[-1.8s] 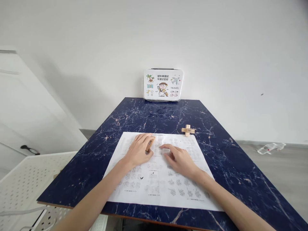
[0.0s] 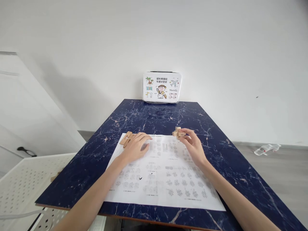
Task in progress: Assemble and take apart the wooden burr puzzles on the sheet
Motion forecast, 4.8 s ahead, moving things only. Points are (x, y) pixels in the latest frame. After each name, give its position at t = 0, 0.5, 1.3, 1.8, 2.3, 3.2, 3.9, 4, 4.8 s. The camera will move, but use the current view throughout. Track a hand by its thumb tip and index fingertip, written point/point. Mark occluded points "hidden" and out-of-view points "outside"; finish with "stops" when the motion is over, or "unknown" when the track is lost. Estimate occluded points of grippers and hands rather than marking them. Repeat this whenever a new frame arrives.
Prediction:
pale wooden cross burr puzzle: (179, 133) (162, 151) stops
left hand: (149, 144)/(153, 141) (165, 161)/(166, 147) (163, 159)/(162, 145) (164, 160)/(162, 143) (165, 162)/(164, 143) (166, 162)/(165, 148) (167, 164)/(167, 142) (166, 162)/(166, 142) (163, 151)/(169, 147)
right hand: (180, 137)/(180, 132) (168, 154)/(165, 148) (167, 151)/(166, 151) (167, 151)/(166, 151) (167, 152)/(164, 151) (166, 155)/(166, 153) (166, 155)/(165, 153) (166, 154)/(166, 149) (167, 154)/(166, 152)

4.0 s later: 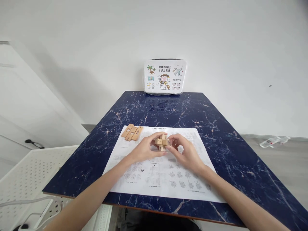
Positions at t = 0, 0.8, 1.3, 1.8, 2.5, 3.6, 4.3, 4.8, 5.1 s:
left hand: (168, 154)/(168, 134) (165, 143)/(171, 139) (166, 147)/(168, 135) (167, 148)/(169, 138) (167, 149)/(168, 134) (164, 141)/(170, 136) (166, 146)/(170, 140) (167, 143)/(172, 143) (167, 145)/(173, 143)
right hand: (168, 146)/(168, 142) (169, 146)/(168, 144) (168, 146)/(168, 141) (169, 146)/(167, 144) (169, 145)/(168, 142) (165, 152)/(166, 136) (168, 149)/(168, 139) (170, 146)/(169, 145) (170, 146)/(171, 146)

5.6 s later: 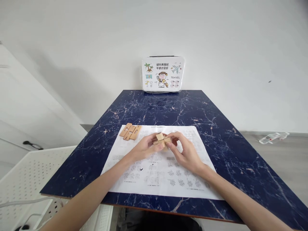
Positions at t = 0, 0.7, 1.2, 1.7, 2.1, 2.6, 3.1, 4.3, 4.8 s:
left hand: (164, 145)/(168, 137) (167, 145)/(165, 132) (166, 149)/(167, 132) (168, 147)/(165, 133) (164, 150)/(164, 131) (169, 156)/(168, 133) (164, 142)/(165, 132) (167, 149)/(166, 129) (167, 149)/(164, 129)
right hand: (168, 144)/(167, 139) (167, 145)/(171, 151) (165, 146)/(165, 150) (166, 145)/(168, 144) (169, 141)/(166, 135) (169, 138)/(167, 139) (168, 140)/(169, 140) (168, 137)/(172, 148) (168, 138)/(172, 148)

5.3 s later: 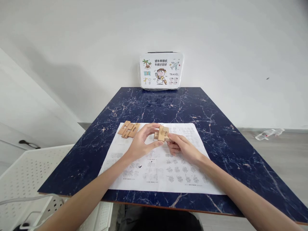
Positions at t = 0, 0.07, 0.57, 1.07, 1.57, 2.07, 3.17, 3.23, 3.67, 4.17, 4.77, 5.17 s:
pale wooden cross burr puzzle: (162, 134) (162, 133) (167, 129) (163, 133) (160, 142) (160, 137) (155, 135) (154, 134) (151, 132) (147, 130) stops
small pale notched wooden piece: hidden hidden (146, 126) (143, 127) (139, 128) stops
small pale notched wooden piece: hidden hidden hidden hidden (156, 137) (149, 128) (151, 134) (151, 134) (147, 133) (143, 131) stops
left hand: (164, 143)/(161, 126) (163, 142)/(160, 126) (151, 132)/(145, 120) (158, 137)/(159, 125) (157, 133)/(158, 133) (148, 124)/(148, 122) (159, 140)/(158, 129) (158, 138)/(158, 128) (151, 135)/(153, 131) (136, 165)/(140, 151) (121, 168)/(125, 162) (119, 166)/(122, 162)
right hand: (167, 134)/(171, 145) (167, 133)/(172, 144) (172, 128)/(175, 140) (169, 132)/(171, 143) (163, 145)/(162, 146) (165, 141)/(161, 137) (165, 144)/(156, 131) (165, 143)/(156, 131) (164, 144)/(156, 133) (173, 166)/(164, 152) (188, 177)/(185, 177) (198, 177)/(197, 189)

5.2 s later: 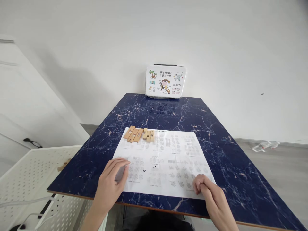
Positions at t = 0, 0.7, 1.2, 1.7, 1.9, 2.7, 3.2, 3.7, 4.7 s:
flat brown notched wooden piece: (129, 132) (129, 132) (129, 132) (129, 132) (129, 132) (129, 132) (128, 131) (131, 154) (156, 163)
flat brown notched wooden piece: (133, 135) (133, 135) (133, 135) (133, 135) (133, 135) (133, 135) (134, 134) (137, 160) (162, 172)
flat brown slotted wooden piece: (139, 135) (139, 135) (139, 135) (139, 135) (139, 135) (139, 135) (139, 135) (142, 163) (168, 174)
left hand: (128, 168)/(130, 165) (128, 167)/(130, 165) (127, 164)/(128, 163) (127, 164)/(127, 164) (126, 165)/(127, 164) (132, 162)/(130, 153) (136, 144)/(137, 134) (138, 178)/(142, 159) (157, 171)/(154, 161)
right hand: (200, 182)/(199, 194) (202, 186)/(202, 201) (202, 184)/(202, 200) (201, 184)/(202, 199) (200, 185)/(201, 199) (198, 186)/(199, 198) (197, 186)/(197, 196) (197, 185)/(196, 195) (179, 183)/(178, 168)

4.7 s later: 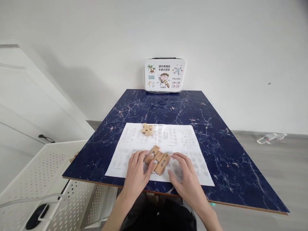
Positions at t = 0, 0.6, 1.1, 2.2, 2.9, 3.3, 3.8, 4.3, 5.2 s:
flat brown notched wooden piece: (155, 161) (154, 164) (154, 164) (155, 161) (158, 157) (157, 162) (158, 171) (158, 175) (161, 180)
flat brown slotted wooden piece: (162, 164) (163, 165) (163, 156) (166, 155) (169, 153) (168, 158) (169, 169) (168, 172) (165, 178)
left hand: (153, 161)/(150, 153) (149, 158)/(147, 160) (146, 156)/(144, 166) (154, 165)/(150, 165) (152, 157)/(153, 165) (152, 160)/(152, 168) (153, 168)/(150, 177) (154, 171)/(151, 183) (157, 175)/(155, 189)
right hand: (172, 171)/(171, 158) (161, 173)/(166, 154) (161, 168)/(168, 148) (166, 159)/(170, 149) (169, 161)/(170, 148) (167, 171)/(169, 151) (170, 188)/(169, 158) (168, 191)/(169, 159) (169, 200)/(165, 164)

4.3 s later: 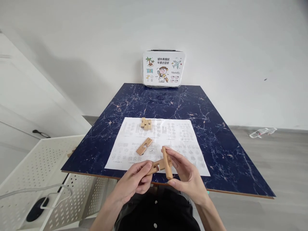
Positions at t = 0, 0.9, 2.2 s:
flat brown notched wooden piece: (157, 166) (161, 171) (122, 143)
flat brown slotted wooden piece: (167, 163) (164, 169) (124, 143)
left hand: (154, 163)/(150, 174) (156, 166)/(154, 180) (124, 146)/(128, 151)
right hand: (167, 181)/(167, 151) (168, 189)/(163, 156) (137, 157)/(145, 139)

